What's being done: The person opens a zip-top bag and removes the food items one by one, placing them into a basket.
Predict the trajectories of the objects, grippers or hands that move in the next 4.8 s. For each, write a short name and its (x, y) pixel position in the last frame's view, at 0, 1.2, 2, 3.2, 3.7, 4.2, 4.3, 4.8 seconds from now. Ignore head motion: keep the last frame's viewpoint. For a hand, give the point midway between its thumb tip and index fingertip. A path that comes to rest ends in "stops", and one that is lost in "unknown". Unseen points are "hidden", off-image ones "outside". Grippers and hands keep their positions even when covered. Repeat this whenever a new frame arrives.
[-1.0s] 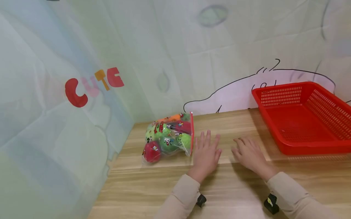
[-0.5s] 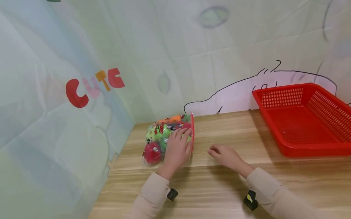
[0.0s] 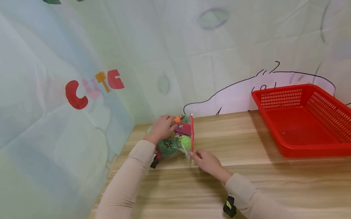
clear zip-top bag with red zipper: (172, 139) (175, 139) (177, 147) (188, 159) (193, 159) stops
bumpy light green toy fruit: (185, 142) (185, 142) (190, 150) (204, 162) stops
red toy bell pepper: (184, 129) (184, 129) (187, 136) (201, 146) stops
dark green toy avocado: (168, 146) (168, 146) (173, 157) (186, 169) stops
orange toy carrot with green leaves: (177, 120) (177, 120) (179, 124) (193, 132) stops
left hand: (171, 122) (167, 122) (166, 126) (186, 128) (196, 128) (196, 127) (196, 126) (196, 124)
right hand: (185, 155) (186, 153) (192, 163) (212, 159) (202, 129) (200, 126) stops

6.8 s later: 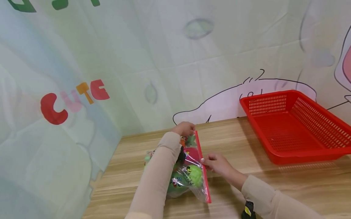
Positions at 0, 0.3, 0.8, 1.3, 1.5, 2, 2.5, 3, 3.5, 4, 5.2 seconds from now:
left hand: (187, 133) (186, 133) (187, 133) (186, 132) (186, 133) (186, 132) (200, 145) (191, 150) (189, 149) (188, 150) (186, 150)
right hand: (196, 162) (196, 169) (198, 181) (201, 188) (202, 191) (201, 193) (202, 192) (203, 190) (203, 185) (200, 161) (195, 165)

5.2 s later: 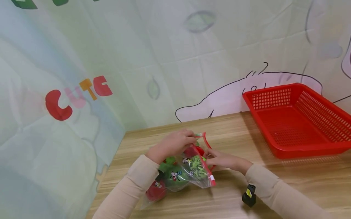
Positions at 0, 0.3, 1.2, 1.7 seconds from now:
bumpy light green toy fruit: (199, 167) (204, 162) (217, 154) hidden
right hand: (197, 160) (198, 156) (206, 148) unknown

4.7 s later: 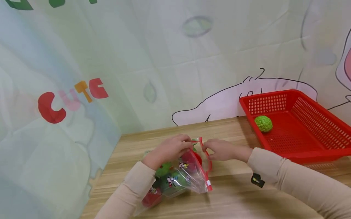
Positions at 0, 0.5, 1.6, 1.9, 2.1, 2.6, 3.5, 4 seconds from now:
red toy bell pepper: (191, 160) (190, 160) (205, 154) (210, 153) (214, 150) (244, 123) (278, 130) (274, 134)
right hand: (199, 153) (185, 158) (197, 150) (202, 148) (205, 145) (236, 118) (266, 128) (263, 129)

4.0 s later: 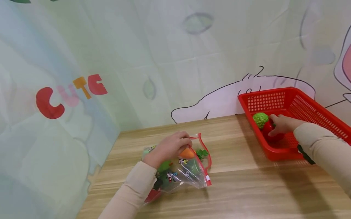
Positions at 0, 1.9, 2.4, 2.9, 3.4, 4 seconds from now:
dark green toy avocado: (190, 169) hidden (192, 168) (204, 164) (227, 143) (267, 111)

